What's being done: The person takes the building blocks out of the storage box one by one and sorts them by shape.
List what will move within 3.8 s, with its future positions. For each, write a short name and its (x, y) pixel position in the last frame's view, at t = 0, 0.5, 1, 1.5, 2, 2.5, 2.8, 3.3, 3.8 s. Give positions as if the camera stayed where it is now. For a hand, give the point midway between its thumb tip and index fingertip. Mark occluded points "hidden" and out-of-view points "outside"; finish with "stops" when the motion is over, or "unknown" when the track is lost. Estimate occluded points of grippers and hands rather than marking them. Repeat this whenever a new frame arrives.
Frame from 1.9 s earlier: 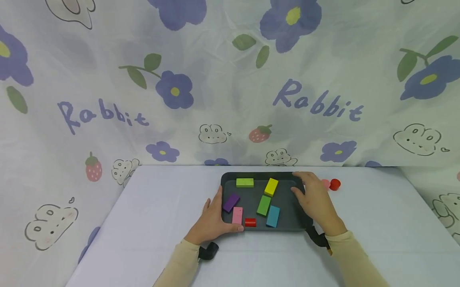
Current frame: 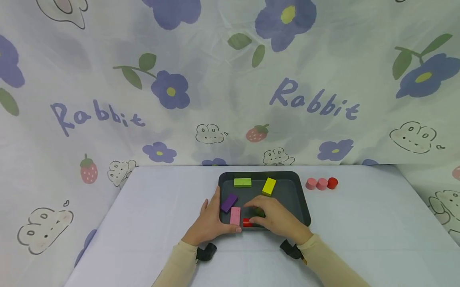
red cylinder block: (247, 222) (249, 223) (251, 221) (252, 217) (253, 213) (258, 206) (263, 200) (268, 198) (278, 192)
right hand: (239, 216) (240, 222) (242, 225) (242, 220) (242, 216) (248, 209) (253, 204) (259, 200) (269, 195)

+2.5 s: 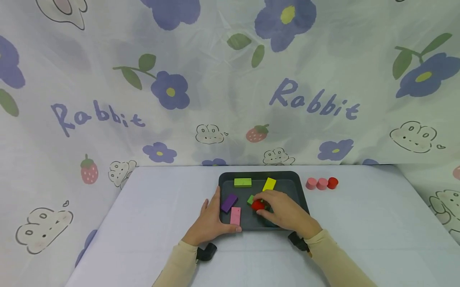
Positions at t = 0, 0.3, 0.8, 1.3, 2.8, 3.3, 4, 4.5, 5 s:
red cylinder block: (258, 206) (264, 200) (268, 198) (278, 192) (313, 176) (326, 174) (340, 175) (345, 176) (345, 176)
right hand: (248, 210) (253, 204) (259, 200) (269, 195) (306, 177) (319, 175) (333, 176) (338, 175) (339, 177)

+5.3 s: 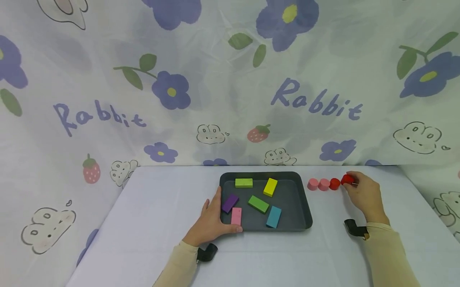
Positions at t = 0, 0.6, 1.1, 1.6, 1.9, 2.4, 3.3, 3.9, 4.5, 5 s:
right hand: (341, 181) (341, 184) (341, 185) (342, 178) (334, 175) (318, 176) (284, 194) (265, 209) (262, 217) (264, 217)

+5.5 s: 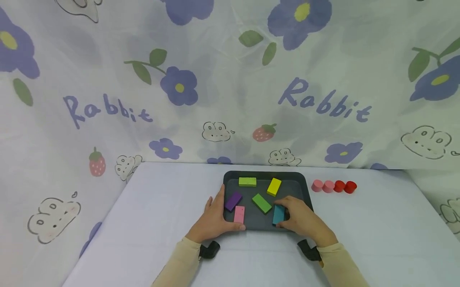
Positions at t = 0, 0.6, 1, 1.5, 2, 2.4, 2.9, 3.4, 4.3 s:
blue rectangular block: (278, 214) (280, 211) (282, 209) (289, 205) (302, 203) (310, 200) (319, 199) (319, 202) (319, 204)
right hand: (269, 216) (270, 211) (273, 209) (281, 205) (294, 204) (302, 203) (311, 202) (310, 205) (311, 207)

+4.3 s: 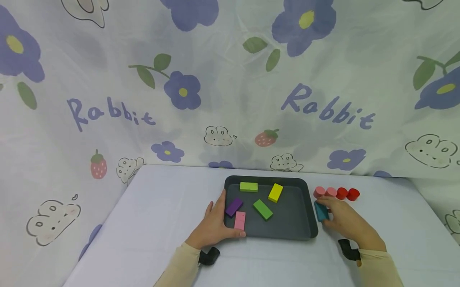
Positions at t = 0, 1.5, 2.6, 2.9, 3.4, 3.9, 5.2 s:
right hand: (313, 214) (303, 204) (268, 207) (259, 210) (252, 213) stops

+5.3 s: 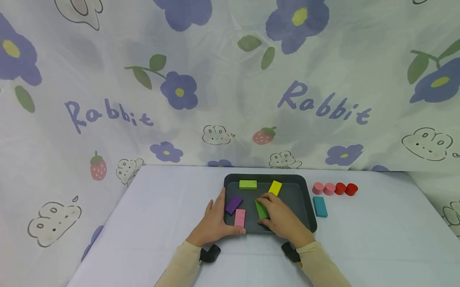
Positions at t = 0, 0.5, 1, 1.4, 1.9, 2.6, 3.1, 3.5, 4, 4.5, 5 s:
green rectangular block: (262, 210) (265, 208) (268, 206) (271, 204) (280, 203) (291, 201) (303, 202) (310, 204) (320, 203) (327, 202) (332, 203)
right hand: (250, 212) (253, 211) (256, 209) (260, 207) (268, 206) (281, 203) (294, 205) (301, 206) (310, 205) (318, 204) (322, 205)

